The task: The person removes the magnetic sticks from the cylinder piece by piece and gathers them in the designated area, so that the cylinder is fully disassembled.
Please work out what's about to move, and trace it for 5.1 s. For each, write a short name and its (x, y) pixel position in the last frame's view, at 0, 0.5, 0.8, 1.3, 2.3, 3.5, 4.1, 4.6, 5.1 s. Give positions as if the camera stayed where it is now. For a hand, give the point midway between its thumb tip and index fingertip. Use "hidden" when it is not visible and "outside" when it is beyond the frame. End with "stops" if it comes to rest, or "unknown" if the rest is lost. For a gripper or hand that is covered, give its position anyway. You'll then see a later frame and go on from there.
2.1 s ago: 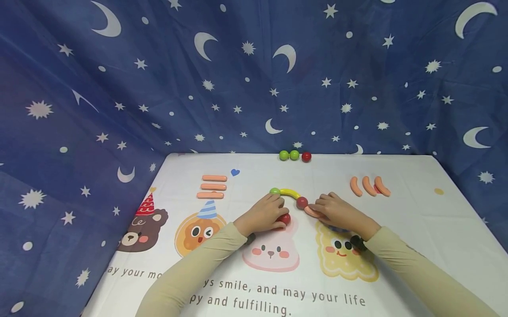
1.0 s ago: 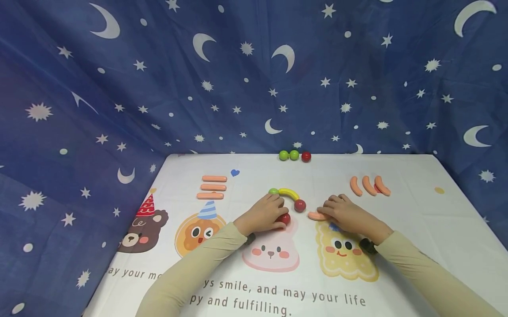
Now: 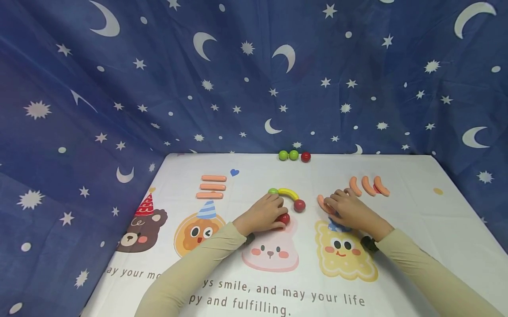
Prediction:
pink curved magnetic stick: (323, 203) (324, 196) (331, 187) (338, 183) stops
red magnetic ball: (284, 219) (284, 219) (284, 220) (284, 220) (284, 219) (291, 221) (291, 221) (292, 221) (295, 219)
pink curved magnetic stick: hidden hidden hidden hidden (274, 214) (279, 224) stops
yellow curved magnetic stick: (288, 193) (288, 193) (288, 193) (288, 193) (288, 193) (275, 198) stops
red magnetic ball: (299, 205) (299, 205) (299, 205) (299, 205) (298, 205) (287, 200) stops
left hand: (285, 220) (284, 220) (285, 220) (285, 220) (272, 211) (274, 226) stops
right hand: (327, 211) (326, 204) (335, 196) (339, 189) (299, 215) (289, 222) (290, 221) (289, 221) (293, 219)

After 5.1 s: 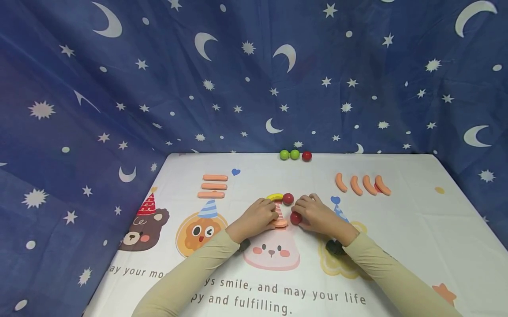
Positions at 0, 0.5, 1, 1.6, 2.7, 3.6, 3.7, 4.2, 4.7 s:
red magnetic ball: (296, 217) (305, 204) (298, 188) (264, 158) stops
pink curved magnetic stick: (280, 224) (281, 223) (281, 223) (280, 223) (277, 223) (283, 223) (284, 223) (289, 221) (293, 226)
red magnetic ball: (288, 199) (288, 199) (288, 199) (288, 198) (287, 198) (280, 196) stops
right hand: (294, 218) (303, 205) (297, 191) (290, 178) (283, 224) (289, 218) (290, 217) (293, 217) (298, 224)

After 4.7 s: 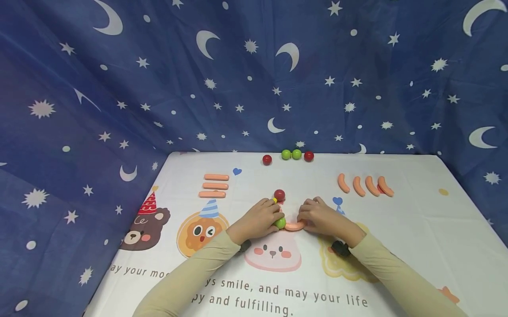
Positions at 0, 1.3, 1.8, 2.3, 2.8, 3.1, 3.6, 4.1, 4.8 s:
pink curved magnetic stick: (294, 226) (300, 225) (321, 205) (359, 188) (384, 180) (393, 180) (395, 186) stops
right hand: (299, 225) (306, 226) (327, 210) (364, 194) (391, 188) (398, 188) (401, 192) (398, 192) (382, 189)

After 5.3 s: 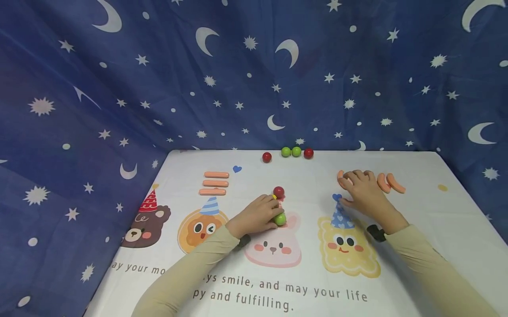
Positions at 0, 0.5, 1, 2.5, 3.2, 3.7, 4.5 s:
green magnetic ball: (280, 219) (280, 220) (279, 221) (291, 219) (291, 217) (292, 217) (312, 201)
yellow curved magnetic stick: (275, 197) (273, 209) (272, 210) (279, 221) stops
left hand: (280, 220) (273, 206) (273, 204) (271, 218) stops
right hand: (339, 191) (296, 213) (280, 217) (290, 219) (290, 217) (290, 217) (313, 202)

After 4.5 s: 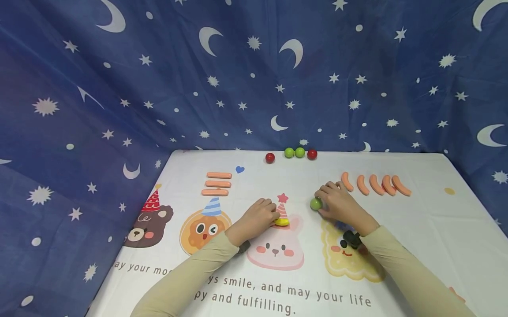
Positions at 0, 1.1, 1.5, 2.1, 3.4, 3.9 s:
green magnetic ball: (316, 204) (280, 156) stops
left hand: (275, 220) (275, 220) (271, 213) (265, 206) (269, 214) (270, 214)
right hand: (316, 204) (297, 198) (290, 215) (284, 224) (288, 222) (294, 225)

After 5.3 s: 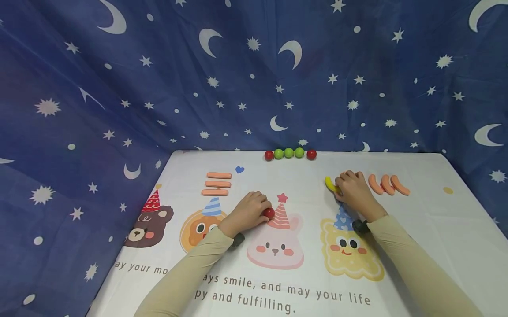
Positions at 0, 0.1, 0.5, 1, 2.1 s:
red magnetic ball: (269, 213) (269, 213) (269, 213) (269, 213) (266, 180)
left hand: (269, 214) (269, 214) (269, 214) (269, 214) (266, 178)
right hand: (336, 190) (336, 188) (333, 188) (333, 186) (317, 199)

